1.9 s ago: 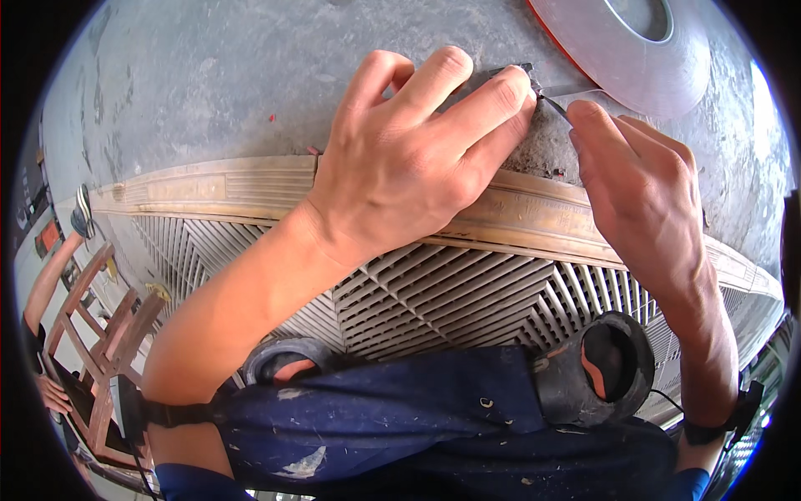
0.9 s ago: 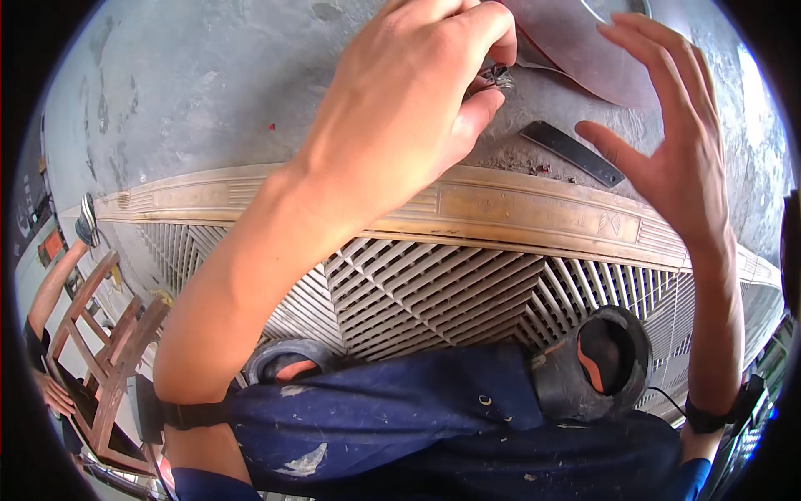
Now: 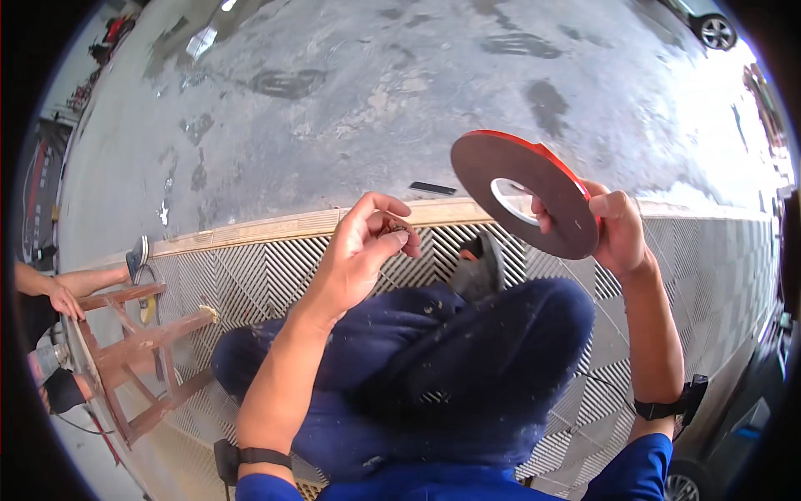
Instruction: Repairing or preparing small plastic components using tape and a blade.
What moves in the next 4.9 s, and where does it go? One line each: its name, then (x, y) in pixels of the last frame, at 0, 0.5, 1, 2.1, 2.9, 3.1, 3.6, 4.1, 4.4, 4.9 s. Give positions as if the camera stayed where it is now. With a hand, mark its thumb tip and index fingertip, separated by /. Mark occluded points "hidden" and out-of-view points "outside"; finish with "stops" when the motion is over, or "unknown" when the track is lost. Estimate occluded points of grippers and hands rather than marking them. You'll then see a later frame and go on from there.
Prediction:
small chrome emblem with red tape backing: (392, 227) (496, 465) outside (424, 494) (396, 457) (390, 448) hidden hidden hidden hidden
roll of red double-sided tape: (523, 195) (609, 458) (574, 495) (545, 482) (517, 477) (500, 470) (501, 471) (474, 450) (485, 482) (498, 478)
left hand: (404, 228)/(410, 220) (561, 474)/(584, 425) (554, 497)/(561, 498) (505, 479)/(537, 470) (492, 486)/(494, 470) (463, 470)/(451, 451) (468, 458)/(455, 451) (458, 444)/(446, 428) (471, 483)/(468, 469) (463, 459)/(465, 460)
right hand: (590, 197)/(535, 189) (632, 479)/(614, 370) outside/(590, 402) (565, 499)/(555, 405) (545, 465)/(547, 375) (517, 475)/(517, 392) (520, 465)/(525, 378) (516, 468)/(520, 370) (529, 488)/(519, 377) (532, 478)/(510, 371)

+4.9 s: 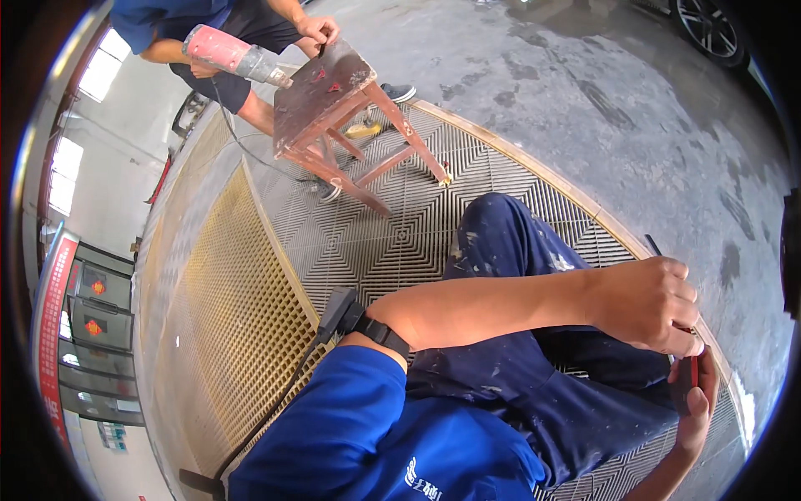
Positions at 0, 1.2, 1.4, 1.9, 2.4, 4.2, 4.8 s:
small chrome emblem with red tape backing: hidden hidden hidden hidden (562, 257) hidden (563, 228)
roll of red double-sided tape: (687, 373) (678, 405) (699, 424) (725, 444) hidden hidden hidden
left hand: (677, 348)/(684, 343) (594, 308)/(586, 303) (604, 308)/(595, 304) (593, 250)/(588, 278) (583, 218)/(611, 251) (578, 230)/(589, 258) (540, 175)/(601, 190)
right hand: (695, 391)/(685, 342) (703, 437)/(689, 405) (727, 444)/(704, 427) (729, 443)/(721, 439) (718, 378)/(716, 379) (653, 253)/(654, 251) (645, 222)/(650, 222)

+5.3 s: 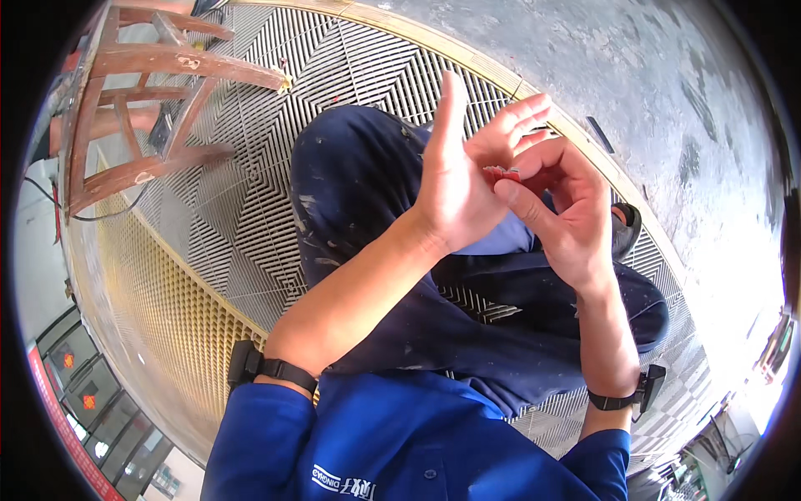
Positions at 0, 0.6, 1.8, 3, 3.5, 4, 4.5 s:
small chrome emblem with red tape backing: (501, 175) (529, 164) (521, 180) (529, 184) (526, 180) (535, 194) (543, 202)
black utility knife blade: (601, 134) (603, 133) (555, 158) (558, 179) (558, 175) (563, 188) (573, 200)
left hand: (422, 75)/(550, 103) (523, 150)/(520, 156) (522, 185)/(509, 151) (525, 179)/(502, 165) (522, 177)/(496, 162) (537, 188)/(517, 166) (542, 193)/(519, 175)
right hand: (498, 190)/(515, 168) (599, 121)/(603, 118) (553, 176)/(544, 163) (539, 187)/(543, 183) (543, 183)/(544, 174) (546, 194)/(544, 187) (560, 203)/(557, 195)

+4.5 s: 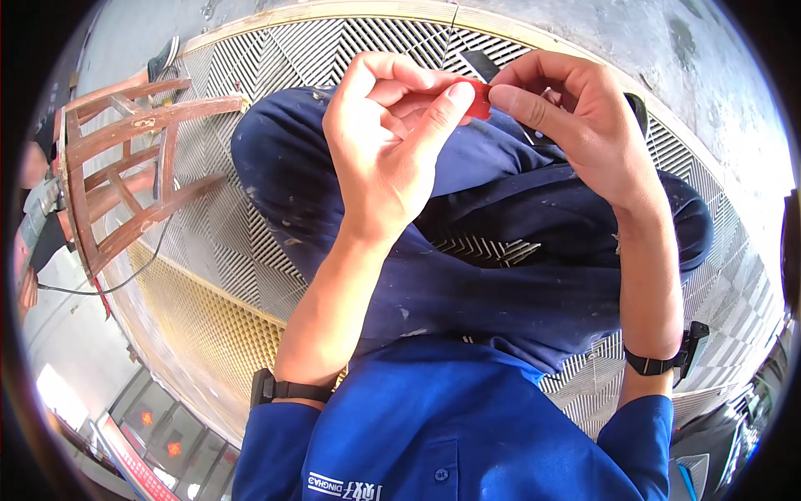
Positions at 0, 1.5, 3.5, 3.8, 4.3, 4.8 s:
small chrome emblem with red tape backing: (476, 99) (518, 9) (527, 13) stops
black utility knife blade: (491, 75) (705, 66) (548, 22) (547, 21) (538, 15) (538, 18)
left hand: (462, 88)/(426, 79) (502, 17)/outside (521, 39)/(522, 20) stops
right hand: (498, 93)/(498, 88) (706, 90)/(712, 52) (554, 23)/(544, 14) (550, 23)/(542, 15) (549, 17)/(542, 12) (557, 24)/(545, 13)

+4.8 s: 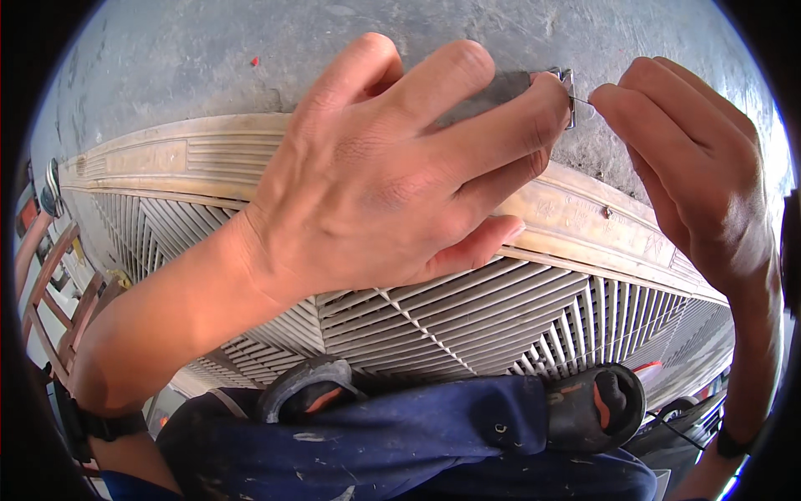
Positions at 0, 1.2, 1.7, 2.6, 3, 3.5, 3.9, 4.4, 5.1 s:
black utility knife blade: (584, 103) (610, 107) (594, 101) (588, 92) (593, 92) (594, 101) (595, 109) (582, 108) (583, 112)
left hand: (504, 212)/(540, 120) (472, 207)/(546, 122) (464, 211)/(549, 127) unknown
right hand: (629, 130)/(615, 100) (646, 108)/(634, 84) (633, 102)/(618, 79) (628, 102)/(612, 84) (626, 106)/(608, 89) unknown

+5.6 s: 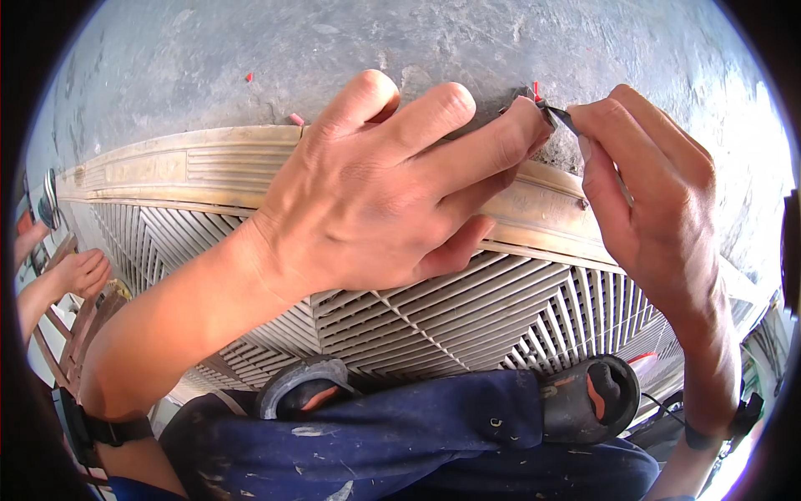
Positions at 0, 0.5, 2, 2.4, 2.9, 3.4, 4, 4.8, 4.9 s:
small chrome emblem with red tape backing: (532, 106) (529, 126) outside outside hidden hidden hidden outside outside
black utility knife blade: (563, 118) (620, 161) hidden hidden hidden hidden hidden (649, 191) (588, 169)
left hand: (450, 204)/(534, 136) (471, 172)/(523, 106) outside unknown
right hand: (598, 140)/(581, 116) (626, 152)/(626, 107) outside outside unknown

